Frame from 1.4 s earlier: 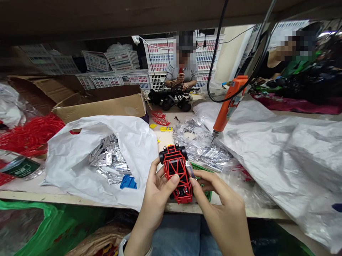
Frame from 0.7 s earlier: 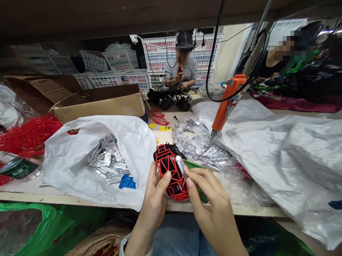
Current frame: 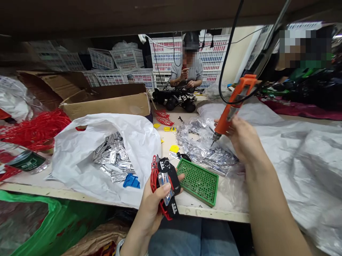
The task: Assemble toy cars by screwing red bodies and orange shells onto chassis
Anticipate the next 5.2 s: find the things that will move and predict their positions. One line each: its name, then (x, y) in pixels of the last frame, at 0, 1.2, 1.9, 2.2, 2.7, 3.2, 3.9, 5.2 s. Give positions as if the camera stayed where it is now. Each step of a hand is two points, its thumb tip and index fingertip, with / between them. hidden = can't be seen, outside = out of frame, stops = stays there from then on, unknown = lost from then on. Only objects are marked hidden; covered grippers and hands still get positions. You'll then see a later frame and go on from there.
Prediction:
red and black toy car body: (166, 186) (163, 183) (164, 184) (164, 185) (164, 184) (164, 184) (164, 184) (193, 206)
orange electric screwdriver: (235, 105) (236, 140) (208, 141) (204, 141) (203, 140) (199, 140) (206, 128) (229, 132)
left hand: (171, 180)/(170, 168) (167, 173)/(160, 164) (169, 176)/(159, 164) (169, 176)/(159, 165) (169, 176)/(160, 164) (168, 176)/(160, 163) (168, 174)/(160, 163) (189, 222)/(193, 176)
right hand: (232, 112)/(225, 117) (209, 152)/(213, 144) (201, 144)/(197, 132) (199, 144)/(200, 137) (199, 151)/(202, 137) (194, 150)/(198, 138) (177, 143)/(181, 136) (224, 134)/(220, 130)

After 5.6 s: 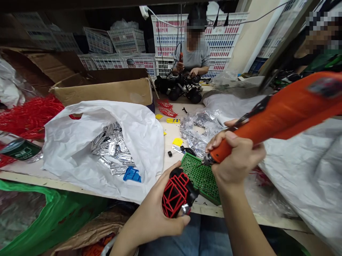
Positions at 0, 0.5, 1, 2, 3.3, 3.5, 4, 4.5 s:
red and black toy car body: (178, 193) (168, 186) (167, 181) stops
orange electric screwdriver: (275, 117) (228, 128) (276, 129) (264, 125) (278, 131) (278, 151) (267, 134) (264, 136)
silver striped side panel: (185, 209) (168, 186) (167, 179) (167, 179) (167, 176) stops
left hand: (187, 217)/(181, 166) (175, 183)/(174, 164) (172, 173)/(168, 163) (174, 173)/(167, 161) (171, 169)/(166, 163) stops
right hand: (227, 131)/(227, 129) (202, 137)/(203, 135) (224, 135)/(226, 129) (197, 142)/(201, 132) (226, 141)/(230, 134) (231, 154)/(238, 139) (205, 152)/(209, 140) (202, 152)/(206, 139)

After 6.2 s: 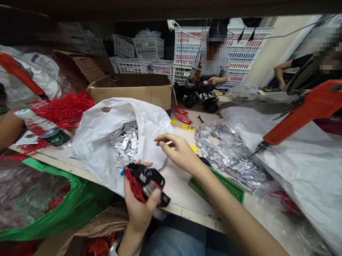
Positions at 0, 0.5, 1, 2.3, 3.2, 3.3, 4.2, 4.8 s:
red and black toy car body: (146, 185) (152, 213) (159, 203) (258, 235) (211, 206) (216, 209) (199, 181) (197, 180)
silver striped side panel: (151, 190) (170, 223) hidden hidden hidden hidden hidden hidden
silver striped side panel: hidden hidden (179, 153) hidden (275, 229) (256, 231) (214, 185) (211, 179)
left hand: (159, 184)/(140, 163) (179, 231)/(153, 175) (181, 211)/(155, 169) (249, 233)/(229, 186) (211, 203)/(188, 157) (217, 214)/(192, 160) (207, 190)/(173, 155) (207, 190)/(171, 155)
right hand: (160, 142)/(153, 142) (135, 162)/(134, 162) (175, 156)/(170, 164) (294, 238)/(249, 237) (277, 232)/(268, 226) (267, 235)/(247, 226) (218, 196)/(212, 181) (216, 192)/(213, 183)

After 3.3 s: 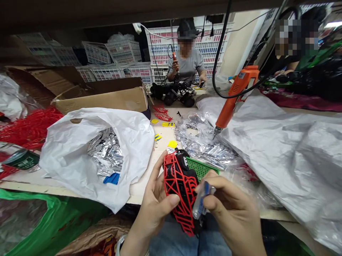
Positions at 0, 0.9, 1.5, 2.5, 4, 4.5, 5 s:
red and black toy car body: (182, 191) (170, 171) (167, 170) (157, 174) (152, 184) (162, 185) (162, 185)
orange electric screwdriver: (235, 97) (235, 97) (235, 97) (235, 97) (235, 92) (212, 129) (211, 132)
silver striped side panel: (201, 198) (181, 171) (179, 166) (162, 172) (150, 183) (162, 183) (162, 183)
left hand: (177, 194)/(164, 153) (175, 176)/(146, 152) (175, 176)/(144, 153) (159, 173)/(141, 159) (147, 175)/(144, 160) (158, 174)/(154, 161) (160, 174)/(155, 161)
right hand: (205, 198)/(199, 197) (185, 179)/(179, 167) (185, 176)/(180, 169) (171, 187)/(164, 180) (235, 103)/(223, 110) (186, 139)/(190, 139) (186, 142)/(190, 146)

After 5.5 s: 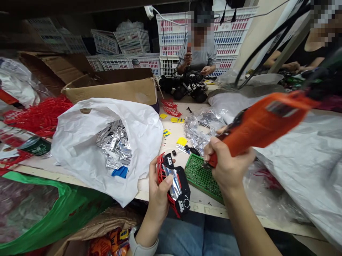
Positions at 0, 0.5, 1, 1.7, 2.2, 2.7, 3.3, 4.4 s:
red and black toy car body: (173, 185) (174, 183) (173, 183) (174, 181) (174, 181) (173, 181) (172, 182) (152, 168)
orange electric screwdriver: (259, 127) (279, 158) (271, 157) (274, 134) (250, 139) (285, 164) (273, 166) (289, 101)
silver striped side panel: (174, 182) (176, 182) (177, 181) (175, 178) (175, 178) (175, 178) (175, 178) (152, 161)
left hand: (171, 172)/(163, 158) (174, 174)/(162, 158) (173, 173)/(161, 159) (171, 170)/(161, 158) (171, 169)/(162, 158) (171, 169)/(161, 158) (171, 169)/(160, 159) (139, 160)/(136, 154)
right hand: (209, 137)/(216, 139) (235, 142)/(259, 145) (219, 146)/(240, 150) (218, 140)/(226, 140) (208, 145)/(214, 144) (248, 154)/(265, 148) (223, 156)/(240, 157) (225, 129)/(228, 113)

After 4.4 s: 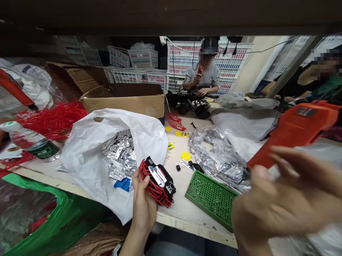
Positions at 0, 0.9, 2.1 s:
red and black toy car body: (157, 182) (169, 188) (170, 187)
orange electric screwdriver: (291, 135) (265, 126) (265, 126)
silver striped side panel: (158, 175) hidden (176, 194)
yellow plastic roof panel: (185, 156) (180, 164) (198, 181)
left hand: (146, 172)/(142, 166) (161, 171)/(164, 167) (154, 189)/(170, 174)
right hand: (235, 152)/(237, 138) (183, 164)/(181, 162) (197, 184)/(189, 174)

